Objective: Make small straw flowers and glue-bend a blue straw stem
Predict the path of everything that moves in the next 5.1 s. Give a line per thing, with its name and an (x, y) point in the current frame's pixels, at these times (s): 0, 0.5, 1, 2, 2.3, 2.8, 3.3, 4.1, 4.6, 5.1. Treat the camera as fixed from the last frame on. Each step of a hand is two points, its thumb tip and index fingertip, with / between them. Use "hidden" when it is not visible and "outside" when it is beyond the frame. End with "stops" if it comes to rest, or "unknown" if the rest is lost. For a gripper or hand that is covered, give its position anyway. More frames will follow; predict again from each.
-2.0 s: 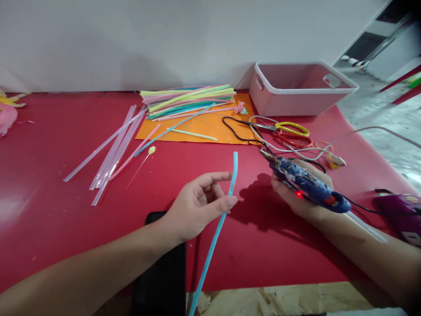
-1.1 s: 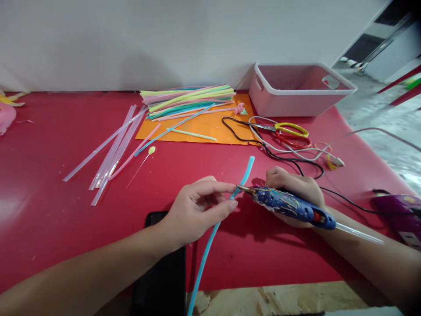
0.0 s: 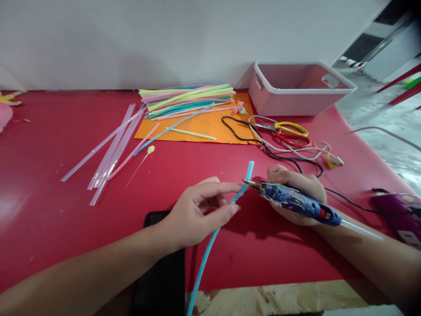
long light-blue straw: (216, 233) (216, 234) (220, 235) (223, 242) (221, 242) (219, 239) (210, 226) (217, 230) (209, 230) (208, 231)
dark blue hot glue gun: (297, 202) (300, 198) (321, 167) (320, 171) (328, 167) (310, 177) (297, 185) (289, 198) stops
left hand: (236, 210)/(247, 193) (236, 211)/(247, 193) (241, 211)/(239, 197) (247, 221)/(226, 214) (245, 218)/(231, 212) (241, 214)/(244, 205) (227, 188)/(224, 174) (234, 196)/(235, 185) (237, 195)/(231, 190) (236, 198)/(236, 182)
right hand: (267, 202)/(273, 195) (266, 196)/(275, 193) (267, 175)/(276, 174) (258, 189)/(280, 175) (263, 181)/(286, 170) unknown

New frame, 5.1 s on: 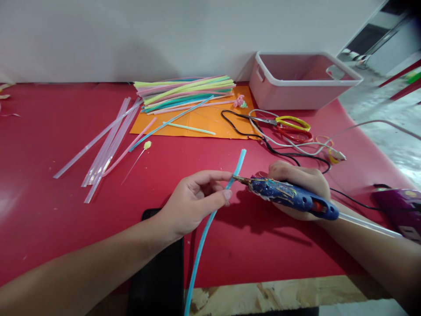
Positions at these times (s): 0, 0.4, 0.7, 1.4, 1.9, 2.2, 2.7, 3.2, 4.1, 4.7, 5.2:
dark blue hot glue gun: (289, 195) (293, 194) (296, 191) (297, 192) (298, 190) (299, 187) (298, 182) (305, 184) (290, 194) (293, 188) (305, 170)
left hand: (236, 194)/(236, 179) (235, 196)/(237, 179) (235, 198)/(239, 179) (232, 200)/(240, 178) (230, 199)/(241, 177) (230, 200)/(241, 177) (232, 198)/(238, 176) (234, 195)/(235, 172) (235, 199)/(237, 179) (235, 203)/(241, 181) (239, 197)/(238, 178)
right hand: (268, 199)/(268, 189) (269, 196)/(271, 187) (269, 190)/(272, 184) (270, 193)/(274, 185) (271, 189)/(273, 184) (271, 189)/(275, 183) (272, 184)/(274, 180) (273, 185)/(278, 182) (268, 197)/(267, 186) (268, 190)/(272, 185) unknown

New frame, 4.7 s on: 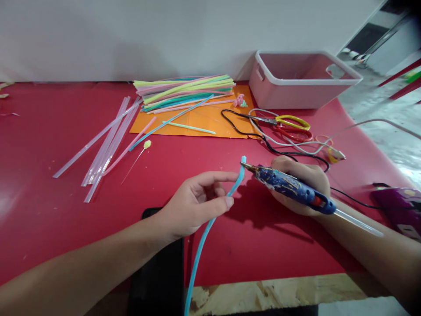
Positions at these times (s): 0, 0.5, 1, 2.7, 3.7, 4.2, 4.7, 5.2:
long light-blue straw: (207, 231) (213, 230) (222, 229) (218, 212) (213, 214) (213, 212) stops
dark blue hot glue gun: (293, 187) (305, 170) (319, 150) hidden (281, 192) (283, 194) stops
left hand: (235, 202)/(241, 180) (239, 196)/(238, 177) (245, 197)/(238, 177) (239, 189)/(226, 182) (238, 187)/(226, 184) (235, 188)/(230, 179) (235, 188)/(232, 176) (235, 190)/(233, 175)

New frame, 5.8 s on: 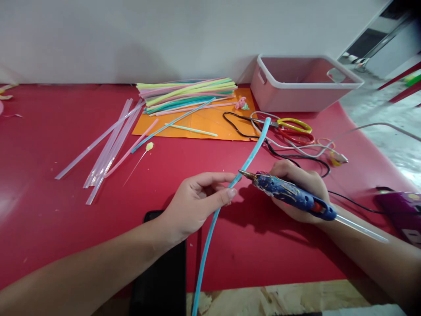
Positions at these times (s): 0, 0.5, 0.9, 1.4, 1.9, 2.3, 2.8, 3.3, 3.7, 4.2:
dark blue hot glue gun: (292, 195) (295, 192) (298, 190) (299, 185) (300, 185) (298, 189) (295, 191) (298, 197) (287, 197) (291, 198)
right hand: (267, 189)/(271, 187) (269, 188)/(274, 186) (272, 188)/(278, 185) (276, 184)/(278, 179) (276, 184)/(278, 179) (274, 187)/(277, 184) (272, 188)/(276, 187) (270, 193)/(277, 191) (266, 194)/(270, 191) (267, 194)/(272, 190)

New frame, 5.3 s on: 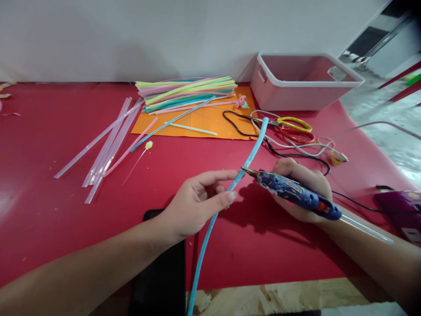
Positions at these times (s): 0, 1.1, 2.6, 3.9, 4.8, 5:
dark blue hot glue gun: (295, 193) (298, 190) (294, 196) (296, 198) (280, 200) (282, 199)
left hand: (241, 196)/(241, 176) (239, 195)/(242, 177) (240, 196)/(240, 179) (239, 189)/(226, 181) (242, 195)/(235, 182) (240, 194)/(235, 180)
right hand: (268, 188)/(276, 187) (272, 187)/(279, 186) (268, 191)/(273, 189) (268, 191)/(274, 190) (264, 196)/(266, 193) (265, 193)/(266, 191)

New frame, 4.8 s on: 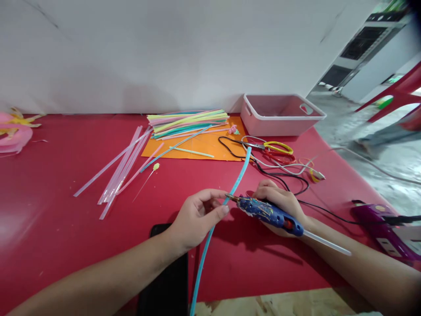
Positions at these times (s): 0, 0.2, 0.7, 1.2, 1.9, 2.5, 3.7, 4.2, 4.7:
dark blue hot glue gun: (268, 213) (269, 213) (274, 208) (276, 207) (278, 202) (271, 205) (271, 204) (275, 205) (267, 210)
right hand: (255, 210)/(257, 207) (256, 208)/(257, 206) (258, 205)/(258, 201) (258, 200)/(260, 200) (260, 198)/(263, 198) (258, 202)/(257, 200) (258, 201)/(258, 198) (259, 200)/(261, 200) (257, 208)/(255, 204)

